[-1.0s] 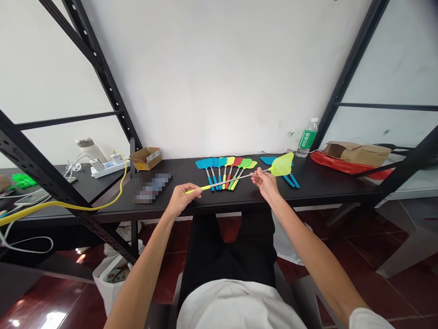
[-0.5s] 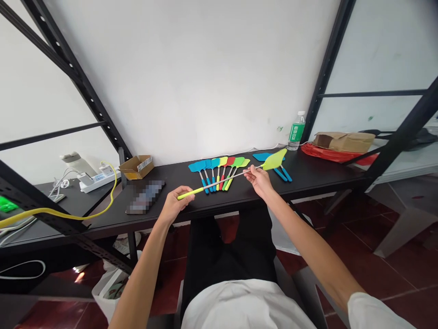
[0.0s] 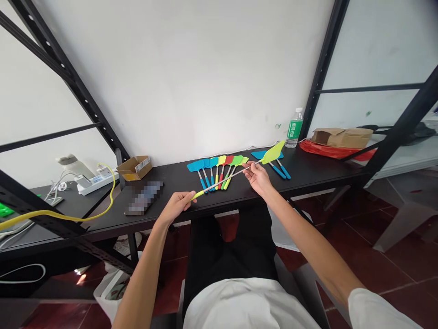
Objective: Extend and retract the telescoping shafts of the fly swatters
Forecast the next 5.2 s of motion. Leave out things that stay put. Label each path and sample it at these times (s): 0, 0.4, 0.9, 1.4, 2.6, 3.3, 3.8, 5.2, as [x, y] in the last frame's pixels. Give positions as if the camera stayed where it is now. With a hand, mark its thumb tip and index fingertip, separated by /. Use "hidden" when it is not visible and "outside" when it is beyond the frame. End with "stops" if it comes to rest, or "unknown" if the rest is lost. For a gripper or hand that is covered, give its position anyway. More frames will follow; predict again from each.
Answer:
left hand: [195, 192]/[196, 204] [195, 192]/[194, 201] [194, 194]/[193, 197] [192, 195]/[191, 197] [196, 195]/[198, 204] [192, 198]/[193, 199] [185, 193]/[187, 191] [187, 194]/[188, 199]

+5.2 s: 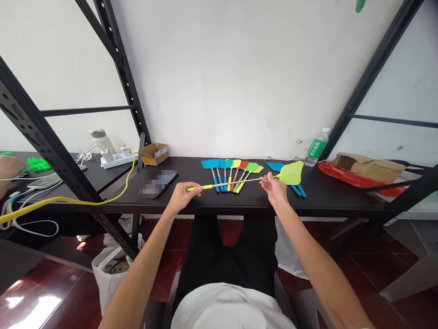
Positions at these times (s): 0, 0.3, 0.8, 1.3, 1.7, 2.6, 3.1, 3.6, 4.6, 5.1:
yellow-green telescoping fly swatter: [244, 181] [245, 181] [250, 177] [250, 178] [255, 178] [248, 178] stops
right hand: [267, 171]/[265, 176] [268, 170]/[266, 176] [274, 166]/[273, 169] [269, 169]/[266, 169] [271, 172]/[270, 172] [266, 168]/[264, 173] [267, 170]/[266, 175] [272, 167]/[272, 173] stops

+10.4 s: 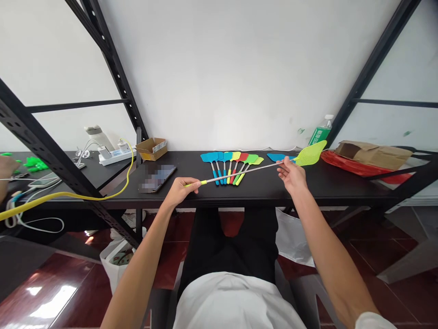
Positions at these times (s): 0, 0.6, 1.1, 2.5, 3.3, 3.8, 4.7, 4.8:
yellow-green telescoping fly swatter: [255, 169] [260, 168] [259, 168] [261, 171] [268, 166] [261, 167] [265, 170] [265, 169]
left hand: [200, 183]/[198, 191] [202, 186]/[205, 193] [203, 187]/[203, 195] [206, 189]/[206, 194] [201, 186]/[203, 194] [203, 186]/[201, 196] [206, 187]/[207, 189] [206, 187]/[206, 190]
right hand: [283, 155]/[283, 161] [292, 151]/[291, 154] [288, 152]/[288, 156] [292, 153]/[289, 160] [300, 155]/[298, 151] [293, 152]/[291, 155] [295, 155]/[295, 160] [296, 154]/[296, 161]

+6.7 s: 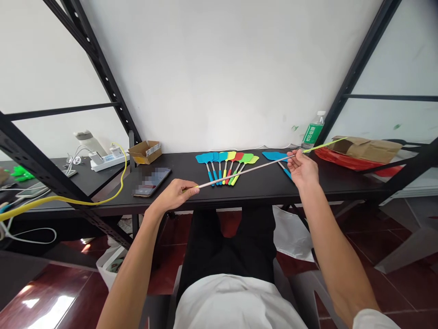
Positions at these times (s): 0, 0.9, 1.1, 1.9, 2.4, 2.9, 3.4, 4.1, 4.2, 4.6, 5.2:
yellow-green telescoping fly swatter: [261, 165] [265, 165] [264, 169] [260, 169] [223, 169] [191, 167] [192, 170] [200, 173] [201, 173] [209, 171] [209, 171]
left hand: [198, 190]/[197, 196] [205, 192]/[197, 200] [199, 193]/[187, 201] [177, 191]/[175, 195] [127, 195]/[126, 188] [66, 176]/[59, 174] [75, 178]/[64, 178] [80, 175]/[80, 178] [83, 173]/[86, 177] [103, 175]/[98, 175] [106, 179]/[101, 174]
right hand: [296, 147]/[294, 152] [295, 145]/[289, 151] [307, 146]/[302, 154] [320, 151]/[314, 153] [332, 150]/[324, 148] [308, 156]/[310, 150] [297, 158]/[299, 153] [308, 164]/[308, 163] [305, 164]/[306, 163] [321, 155]/[315, 154] [331, 161]/[316, 152]

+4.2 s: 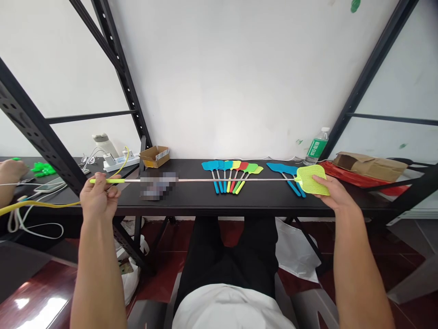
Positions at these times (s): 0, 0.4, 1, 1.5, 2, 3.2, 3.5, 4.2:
yellow-green telescoping fly swatter: [209, 180] [216, 178] [216, 178] [206, 175] [212, 178] [215, 189] [213, 188] [213, 186]
left hand: [104, 173]/[105, 176] [119, 176]/[115, 176] [121, 179]/[117, 175] [119, 176]/[117, 177] [121, 177]/[114, 174] [118, 178]/[108, 179] [118, 181]/[105, 180] [118, 183]/[103, 181]
right hand: [310, 177]/[310, 176] [326, 170]/[320, 168] [336, 176]/[321, 166] [332, 173]/[320, 167] [329, 170]/[320, 166] [314, 185]/[310, 178] [313, 184]/[309, 178] [316, 181]/[312, 177]

